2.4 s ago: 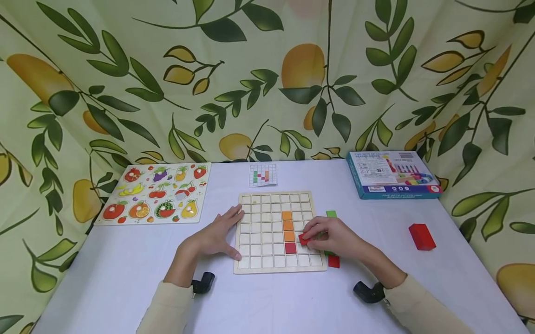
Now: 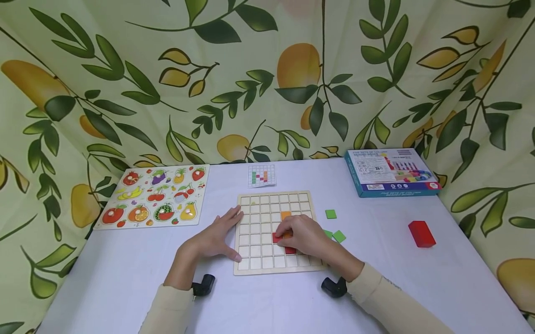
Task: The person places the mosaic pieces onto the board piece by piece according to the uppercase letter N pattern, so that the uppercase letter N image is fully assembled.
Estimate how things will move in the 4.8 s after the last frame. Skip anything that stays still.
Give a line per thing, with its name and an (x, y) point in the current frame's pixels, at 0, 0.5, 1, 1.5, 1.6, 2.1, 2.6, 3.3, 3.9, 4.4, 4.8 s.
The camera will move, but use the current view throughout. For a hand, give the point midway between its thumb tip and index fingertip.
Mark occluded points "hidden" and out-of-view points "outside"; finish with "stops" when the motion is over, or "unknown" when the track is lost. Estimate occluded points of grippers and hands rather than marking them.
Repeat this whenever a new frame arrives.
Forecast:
red square tile: (333, 262) (333, 262) (333, 262) (333, 262) (333, 262) (333, 262) (333, 259) (335, 253) (324, 241) (291, 227) (267, 221)
right hand: (279, 243) (279, 245) (293, 243) (324, 250) (330, 251) (340, 263) (339, 265) (339, 260) (328, 248) (294, 232) (267, 227)

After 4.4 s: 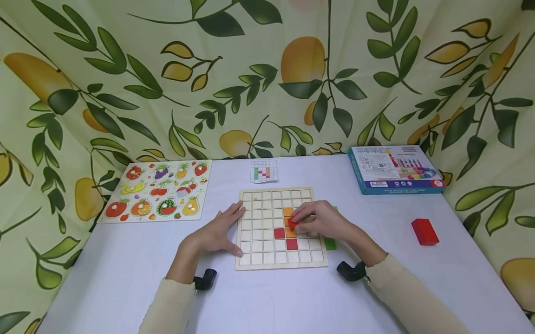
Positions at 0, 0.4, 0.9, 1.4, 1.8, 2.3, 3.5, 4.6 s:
red square tile: (293, 224) (269, 218) (266, 224) stops
right hand: (295, 229) (269, 224) (268, 228) (269, 229) (269, 229) (269, 229) (307, 209) (326, 214)

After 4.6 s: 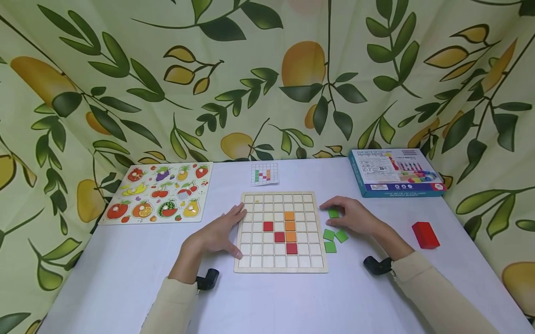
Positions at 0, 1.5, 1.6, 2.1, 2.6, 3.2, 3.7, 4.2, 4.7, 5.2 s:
green square tile: (334, 213) (327, 206) (324, 206) (293, 207) (264, 214) (259, 216) stops
right hand: (326, 217) (325, 211) (323, 211) (294, 209) (263, 218) (259, 221) stops

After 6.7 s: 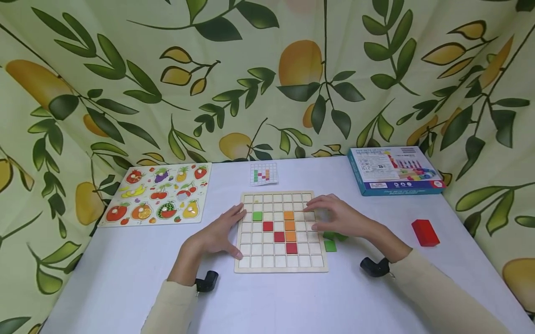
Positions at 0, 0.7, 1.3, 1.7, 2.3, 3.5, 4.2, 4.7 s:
green square tile: (341, 237) (341, 237) (342, 235) (342, 236) (342, 234) (288, 230) (260, 225) (256, 227)
right hand: (311, 221) (341, 236) (344, 241) (343, 242) (344, 239) (289, 235) (262, 230) (257, 232)

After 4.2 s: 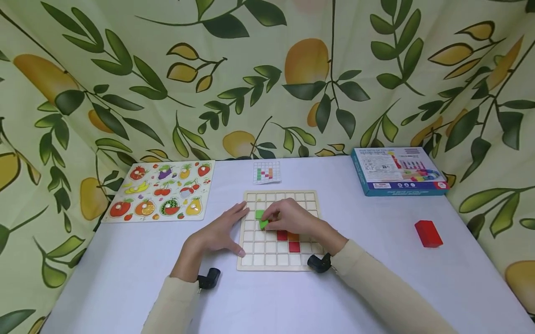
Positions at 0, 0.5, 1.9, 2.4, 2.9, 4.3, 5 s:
right hand: (265, 228) (260, 230) (263, 228) (281, 224) (320, 222) (332, 235) (334, 240)

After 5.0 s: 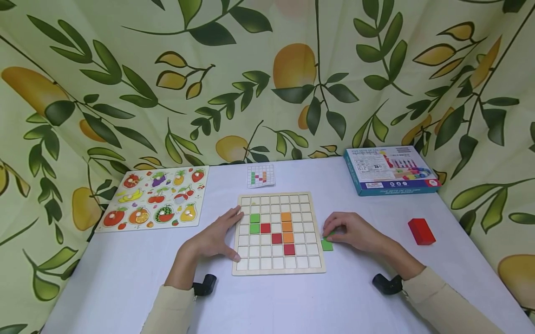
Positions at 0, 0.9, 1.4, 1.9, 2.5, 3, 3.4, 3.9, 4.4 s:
green square tile: (325, 234) (327, 224) (319, 216) (294, 222) (263, 231) (256, 239) stops
right hand: (328, 241) (330, 229) (323, 222) (298, 227) (266, 238) (258, 244) (257, 245) stops

